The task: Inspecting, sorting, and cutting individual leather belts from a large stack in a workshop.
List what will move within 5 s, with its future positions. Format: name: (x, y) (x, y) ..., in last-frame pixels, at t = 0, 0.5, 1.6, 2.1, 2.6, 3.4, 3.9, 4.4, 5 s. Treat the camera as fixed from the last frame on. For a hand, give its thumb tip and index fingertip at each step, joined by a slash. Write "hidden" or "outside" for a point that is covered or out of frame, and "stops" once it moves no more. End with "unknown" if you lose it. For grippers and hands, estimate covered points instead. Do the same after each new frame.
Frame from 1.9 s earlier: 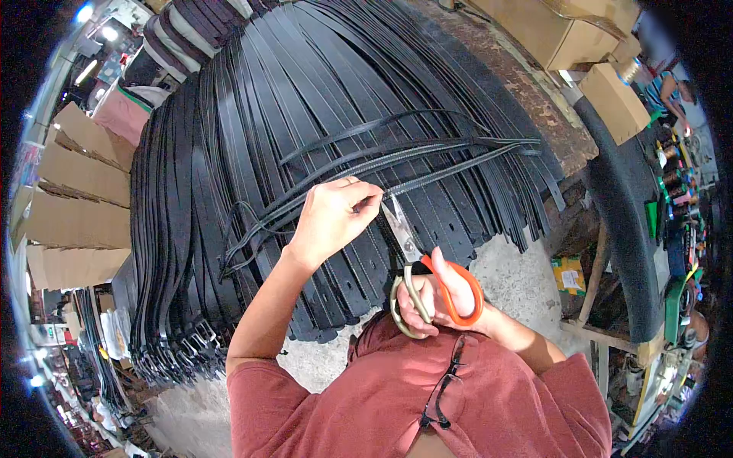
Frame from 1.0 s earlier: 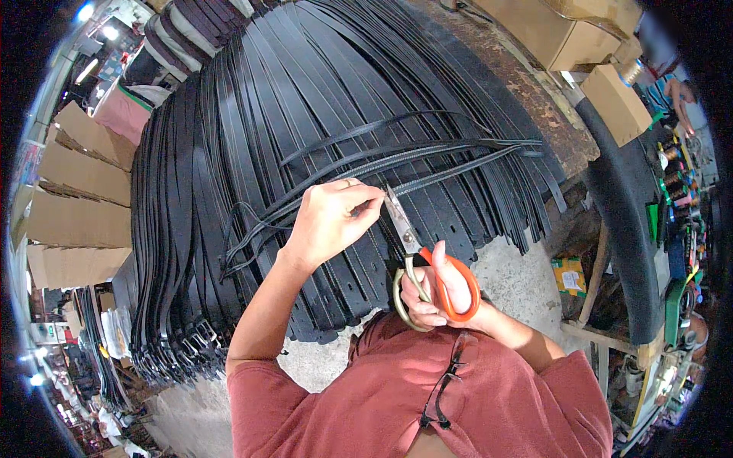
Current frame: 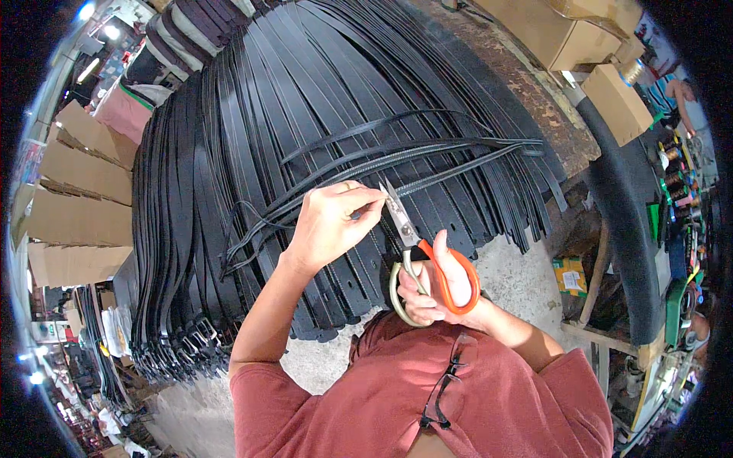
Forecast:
orange-handled scissors: (413, 240) (511, 213) (593, 234) (591, 232) (597, 229) (616, 249) (614, 252) (602, 211) (582, 143)
thin black stitched leather strap: (403, 190) (381, 196) stops
thin black stitched leather strap: (378, 123) (378, 123) (378, 123) (378, 123) (378, 123) (378, 123) (418, 104) (453, 115) (477, 139)
left hand: (376, 204)/(381, 195) (439, 238)/(435, 237) (425, 191)/(423, 186) (427, 191)/(424, 186) (456, 141)/(461, 137) (503, 267)/(528, 264) (434, 110)/(432, 100) (468, 123)/(468, 116) (503, 134)/(491, 132)
right hand: (448, 229)/(423, 292) (554, 218)/(495, 257) (617, 254)/(566, 257) (614, 252)/(565, 255) (621, 253)/(571, 249) (633, 272)/(590, 259) (629, 271)/(589, 263) (574, 216)/(578, 223) (559, 132)/(559, 134)

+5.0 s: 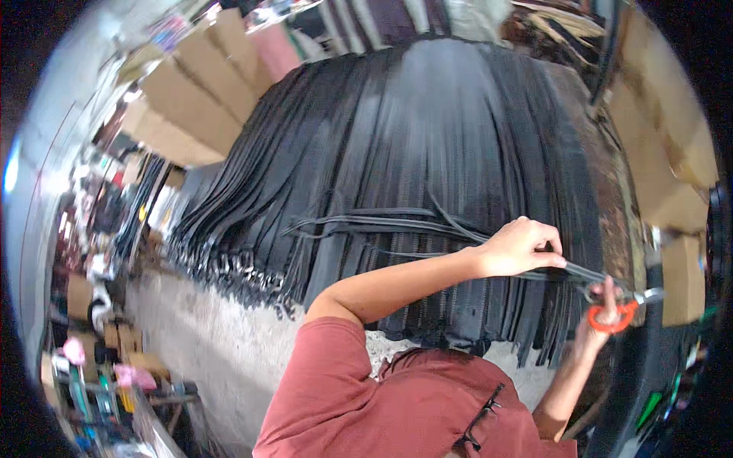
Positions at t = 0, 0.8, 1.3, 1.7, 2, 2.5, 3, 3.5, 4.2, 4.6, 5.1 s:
orange-handled scissors: (624, 303) (603, 261) (597, 279) (593, 292) (590, 295) (559, 278) (571, 283) (607, 313) (616, 347) (618, 357) (617, 363)
thin black stitched leather strap: (441, 256) (441, 256) (441, 256) (441, 256) (441, 256) (422, 253) (451, 219) (553, 272) (562, 300) hidden hidden
thin black stitched leather strap: (538, 254) (441, 227) (436, 215) (436, 215) (436, 215) (436, 215) hidden hidden hidden hidden hidden
left hand: (557, 262)/(550, 256) (347, 195)/(341, 194) (376, 208)/(382, 194) (433, 270)/(431, 204) (388, 228)/(372, 218) (336, 214)/(343, 212) (493, 168)/(499, 172) (601, 259)/(598, 263) (618, 302)/(613, 307) (623, 314)/(618, 318) (625, 325)/(619, 327)
right hand: (612, 284)/(612, 285) (577, 248)/(587, 256) (582, 267)/(582, 279) (576, 280)/(578, 294) (578, 287)/(579, 297) (555, 285)/(544, 280) (544, 290)/(572, 280) (577, 325)/(616, 318) (590, 353)/(624, 357) (593, 362)/(625, 370) (593, 367)/(622, 379)

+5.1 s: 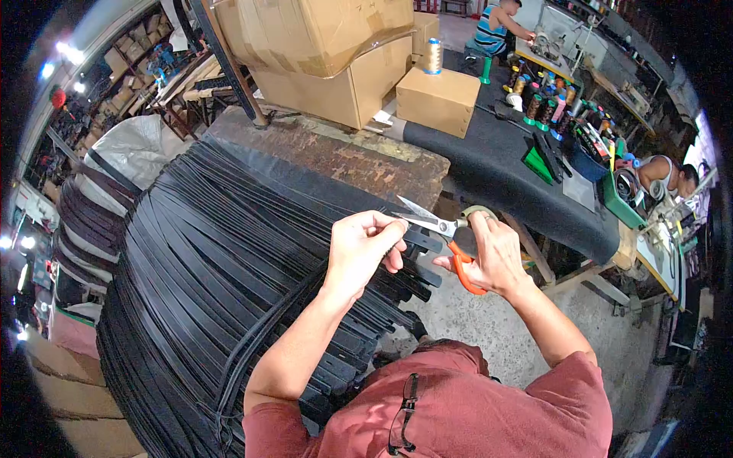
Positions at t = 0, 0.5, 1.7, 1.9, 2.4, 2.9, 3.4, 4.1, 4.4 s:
orange-handled scissors: (451, 231) (465, 227) (474, 227) (471, 227) (473, 226) (478, 228) (483, 226) stops
left hand: (403, 224)/(404, 230) (420, 217)/(420, 224) (428, 207)/(429, 213) (426, 208)/(426, 215) (429, 208)/(428, 215) (435, 207)/(433, 216) (444, 210)/(443, 219) stops
right hand: (440, 263)/(473, 225) (452, 260)/(484, 222) (457, 257)/(492, 225) (456, 257)/(491, 226) (459, 253)/(496, 230) (466, 254)/(500, 238) (469, 257)/(501, 224) (473, 260)/(506, 228) (474, 257)/(508, 228)

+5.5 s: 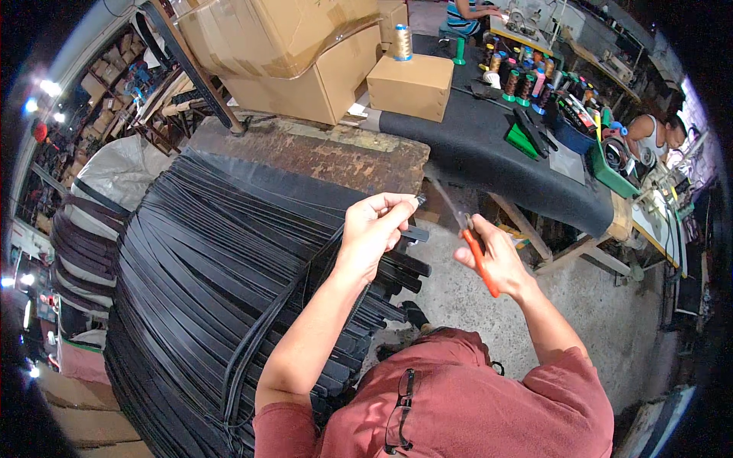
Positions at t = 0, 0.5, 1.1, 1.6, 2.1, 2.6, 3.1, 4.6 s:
orange-handled scissors: (467, 232) (459, 221) (454, 216) (456, 217) (473, 219) (451, 249) (449, 246) (445, 261)
right hand: (454, 251)/(471, 239) (446, 260)/(478, 213) (443, 252)/(476, 206) (446, 247)/(484, 225) (497, 221)/(461, 259) (499, 230)/(433, 308) (497, 228)/(441, 306) (447, 287)/(436, 281)

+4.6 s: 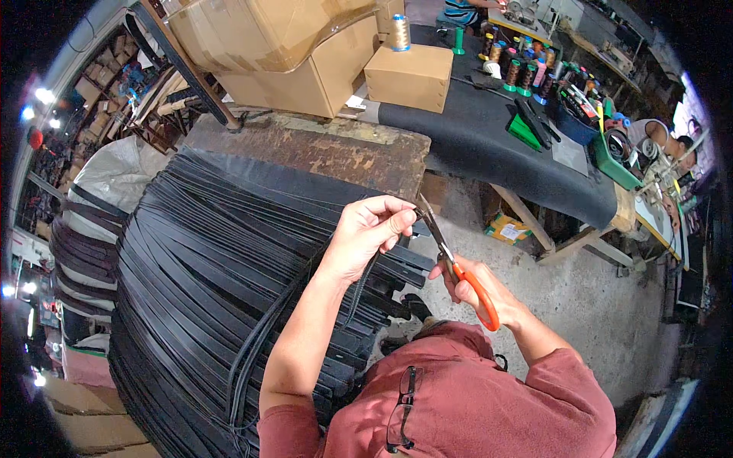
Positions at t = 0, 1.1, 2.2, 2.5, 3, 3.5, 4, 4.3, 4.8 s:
orange-handled scissors: (450, 259) (452, 263) (465, 247) (460, 249) (460, 256) (465, 228) (468, 223) stops
thin black stitched leather strap: (360, 289) (357, 290) (358, 295) (368, 294) (374, 291) (380, 295) (384, 295) stops
left hand: (410, 214)/(412, 213) (415, 223)/(412, 220) (404, 205)/(404, 197) (394, 206)/(403, 210) (397, 212)/(394, 196) (417, 216)/(411, 203) (424, 217)/(418, 204) stops
right hand: (453, 286)/(441, 278) (450, 292)/(458, 291) (479, 259)/(445, 273) (470, 266)/(444, 271) (443, 284)/(464, 261) (451, 269)/(486, 222) (456, 264)/(493, 224) (460, 264)/(499, 234) (458, 268)/(492, 217)

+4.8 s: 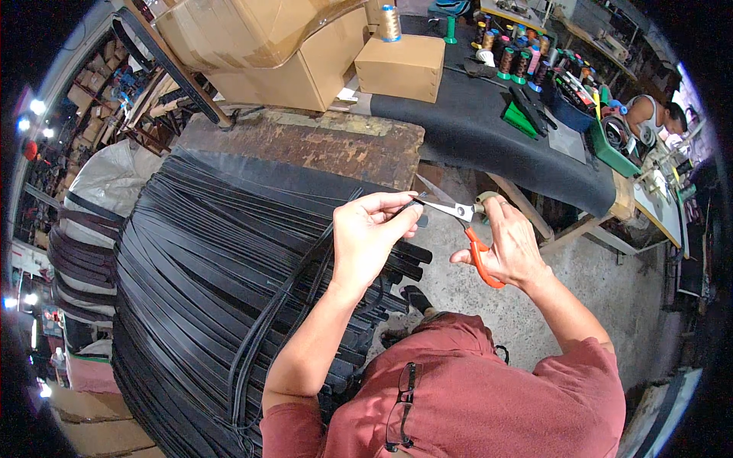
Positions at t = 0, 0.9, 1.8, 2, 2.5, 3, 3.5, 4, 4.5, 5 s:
orange-handled scissors: (467, 215) (463, 213) (489, 178) (492, 179) (501, 188) (486, 200) (457, 228) (464, 245) (438, 255) (437, 256)
thin black stitched leather strap: (380, 292) (378, 292) (391, 275) (392, 283) (377, 277) (383, 276) (399, 264) (392, 258) (389, 267) (384, 275)
left hand: (419, 209)/(414, 196) (419, 208)/(413, 195) (428, 216)/(428, 199) (429, 217)/(429, 201) (407, 193)/(422, 196) (410, 195)/(422, 198) (441, 197)/(436, 202) (365, 148)/(417, 182) (370, 163)/(423, 204) (376, 164)/(424, 207)
right hand: (454, 260)/(488, 207) (454, 251)/(491, 215) (446, 217)/(464, 205) (452, 215)/(470, 204) (472, 211)/(484, 213) (463, 227)/(452, 233) (515, 225)/(422, 273) (518, 248)/(429, 293) (493, 255)/(416, 306) (490, 258)/(415, 305)

